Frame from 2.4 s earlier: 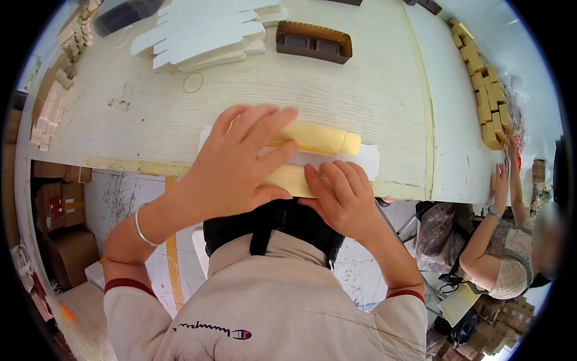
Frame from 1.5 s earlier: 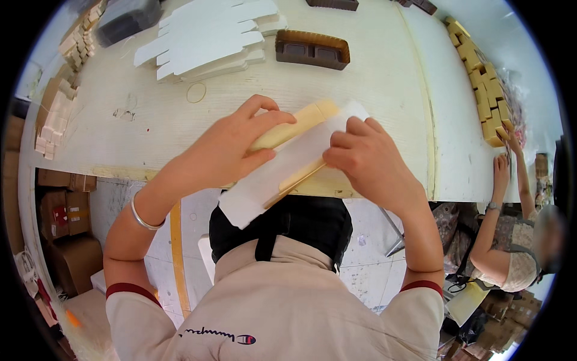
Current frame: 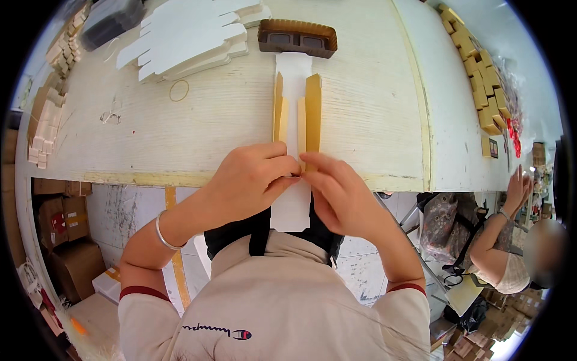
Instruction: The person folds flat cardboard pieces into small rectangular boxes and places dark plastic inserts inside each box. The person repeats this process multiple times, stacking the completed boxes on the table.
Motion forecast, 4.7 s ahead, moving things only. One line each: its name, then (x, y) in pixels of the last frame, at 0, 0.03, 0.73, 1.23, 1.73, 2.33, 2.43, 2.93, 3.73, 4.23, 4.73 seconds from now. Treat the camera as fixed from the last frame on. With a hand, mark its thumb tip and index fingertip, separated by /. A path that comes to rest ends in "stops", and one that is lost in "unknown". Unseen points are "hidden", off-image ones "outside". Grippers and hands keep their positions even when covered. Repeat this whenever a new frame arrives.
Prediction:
gold and white cardboard box: (294, 140) (293, 142) (287, 127) (293, 130) (305, 130) (298, 139) (298, 138) (298, 138) (299, 137) (285, 150) (284, 147)
dark brown plastic insert: (298, 38) (298, 38) (298, 38) (298, 38) (298, 38) (298, 38) (298, 38) (298, 38) (298, 38) (298, 38) (315, 67)
left hand: (293, 181)/(292, 176) (292, 183)/(289, 178) (291, 178)/(291, 165) (282, 193)/(278, 189) (280, 180)/(294, 150) (298, 188)/(299, 179) (300, 185)/(301, 180) (300, 192)/(301, 175) (288, 192)/(286, 182) (272, 176)/(282, 119) (294, 153)/(262, 51)
right hand: (315, 199)/(305, 174) (316, 201)/(304, 176) (298, 184)/(302, 170) (309, 198)/(301, 185) (311, 184)/(306, 166) (315, 182)/(318, 175) (318, 185)/(318, 174) (323, 194)/(320, 181) (316, 187)/(312, 182) (332, 99)/(323, 77) (359, 85)/(367, 100)

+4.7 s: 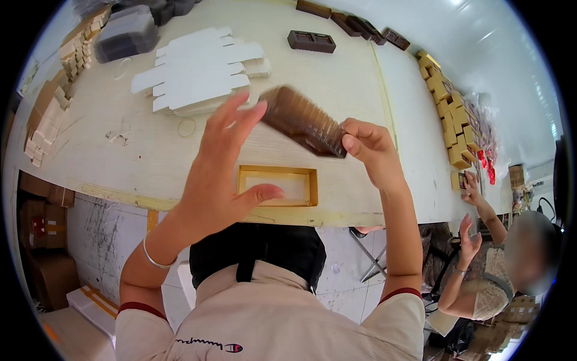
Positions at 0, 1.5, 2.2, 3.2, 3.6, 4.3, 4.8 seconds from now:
gold and white cardboard box: (278, 186) (273, 193) (280, 186) (402, 156) stops
dark brown plastic insert: (304, 122) (274, 180) (280, 180) (406, 154) stops
dark brown plastic insert: (344, 24) (344, 24) (344, 24) (344, 24) (344, 24) (324, 55) (343, 89)
dark brown plastic insert: (359, 27) (359, 27) (359, 27) (359, 27) (359, 27) (326, 44) (336, 109)
dark brown plastic insert: (372, 32) (372, 32) (372, 32) (372, 32) (372, 32) (340, 34) (344, 79)
left hand: (284, 192)/(268, 109) (243, 200)/(273, 177) (252, 206)/(266, 184) (199, 174)/(199, 137) (194, 122)/(193, 109) (182, 131)/(178, 124) (249, 125)/(271, 109)
right hand: (338, 138)/(344, 149) (308, 195)/(291, 179) (306, 203)/(300, 180) (221, 115)/(217, 91) (336, 48)/(351, 32) (325, 56)/(328, 36) (356, 100)/(354, 71)

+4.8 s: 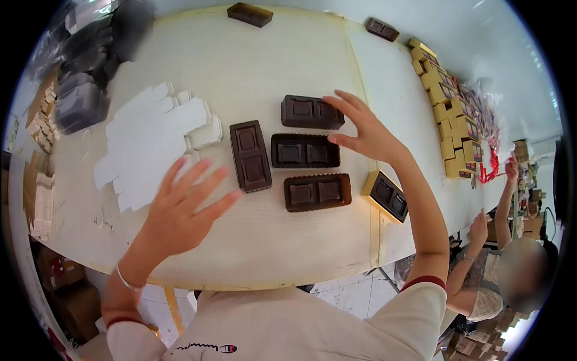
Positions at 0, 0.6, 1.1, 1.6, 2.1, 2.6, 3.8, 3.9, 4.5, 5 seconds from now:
gold and white cardboard box: (147, 144) (147, 144) (147, 144) (129, 155) (249, 241) (253, 248) (262, 258) (265, 251) (261, 261) (262, 254)
dark brown plastic insert: (251, 156) (261, 224) (248, 224) (286, 182) stops
dark brown plastic insert: (306, 151) (298, 137) (305, 87) stops
dark brown plastic insert: (312, 112) (321, 81) stops
left hand: (209, 207)/(225, 191) (252, 247)/(244, 188) (177, 222)/(160, 192) (131, 205)/(128, 190) (242, 274)/(245, 269) (246, 287)/(246, 276) (250, 232)/(267, 220) (255, 231)/(273, 221) (251, 243)/(273, 237) (250, 273)/(252, 249)
right hand: (328, 135)/(324, 98) (321, 159)/(322, 138) (266, 242)/(257, 214) (235, 219)/(214, 196) (285, 268)/(282, 261) (278, 282)/(274, 276) (272, 293)/(278, 282) (267, 279)/(276, 272) (273, 282)/(269, 276) (280, 261)/(272, 257)

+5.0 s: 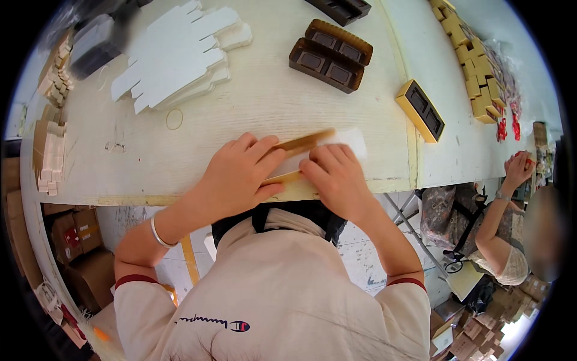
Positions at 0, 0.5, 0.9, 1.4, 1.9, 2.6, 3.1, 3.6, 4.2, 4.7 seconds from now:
gold and white cardboard box: (293, 162) (295, 153) (292, 144) (288, 136) (289, 131) (301, 137) (293, 137) (285, 143) stops
left hand: (278, 186)/(282, 153) (256, 210)/(269, 176) (287, 190)/(285, 175) (294, 186)/(291, 175) (288, 172)/(288, 159) (263, 191)/(268, 182) (245, 174)/(246, 169) (277, 197)/(280, 180) (286, 185)/(286, 180) (280, 189)/(285, 179)
right hand: (312, 172)/(304, 165) (301, 205)/(303, 188) (292, 189)/(296, 182) (308, 195)/(296, 174) (304, 177)/(301, 163) (290, 197)/(289, 188) (317, 175)/(320, 157) (315, 190)/(299, 180) (300, 183)/(297, 176) (303, 196)/(293, 183)

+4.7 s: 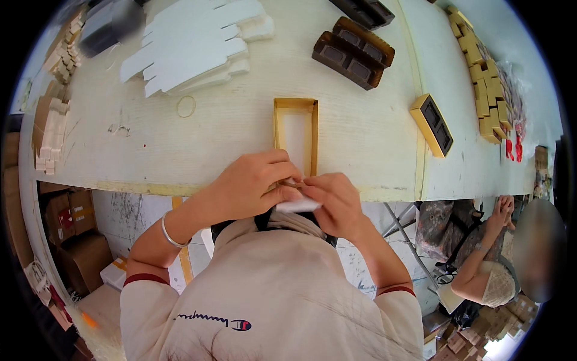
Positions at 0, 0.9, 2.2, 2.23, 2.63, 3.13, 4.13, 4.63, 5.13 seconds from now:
gold and white cardboard box: (296, 144) (300, 140) (310, 151) (310, 151) (310, 151) (310, 151) (298, 142) (417, 131) (412, 116)
dark brown plastic insert: (347, 61) (347, 61) (350, 79) (360, 76) (322, 138) (311, 148) (301, 138) (422, 131) (417, 116)
left hand: (290, 189)/(296, 180) (277, 188)/(287, 180) (281, 181)/(300, 118) (285, 177)/(302, 110) (293, 168)/(309, 115) (285, 166)/(312, 121) (274, 184)/(303, 138) (198, 91)/(192, 55) (178, 93)/(177, 64)
right hand: (311, 198)/(303, 185) (306, 182)/(305, 168) (372, 106)/(376, 109) (378, 109)/(379, 115) (370, 135)/(355, 123) (331, 167)/(337, 143) (327, 174)/(327, 150) (423, 155)/(435, 143) (395, 131)/(411, 93)

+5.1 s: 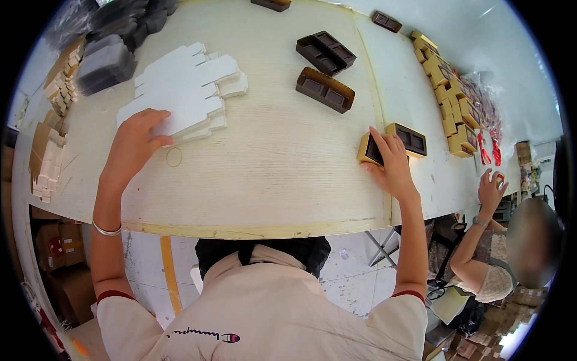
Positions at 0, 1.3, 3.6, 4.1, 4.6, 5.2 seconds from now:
gold and white cardboard box: (374, 151) (379, 168) (383, 156) stops
white and gold cardboard blank: (177, 90) (177, 90) (268, 179) (264, 190) (288, 183) (291, 208)
dark brown plastic insert: (378, 151) (384, 166) (387, 155) stops
left hand: (166, 143)/(165, 117) (362, 157)/(359, 148) (263, 208)/(265, 197) (256, 233)/(255, 224) (257, 207)/(253, 188) (264, 191)/(280, 179)
right hand: (361, 166)/(373, 129) (399, 163)/(402, 151) (294, 217)/(296, 198) (287, 232)/(285, 223) (270, 223)/(271, 210) (313, 248)/(309, 238)

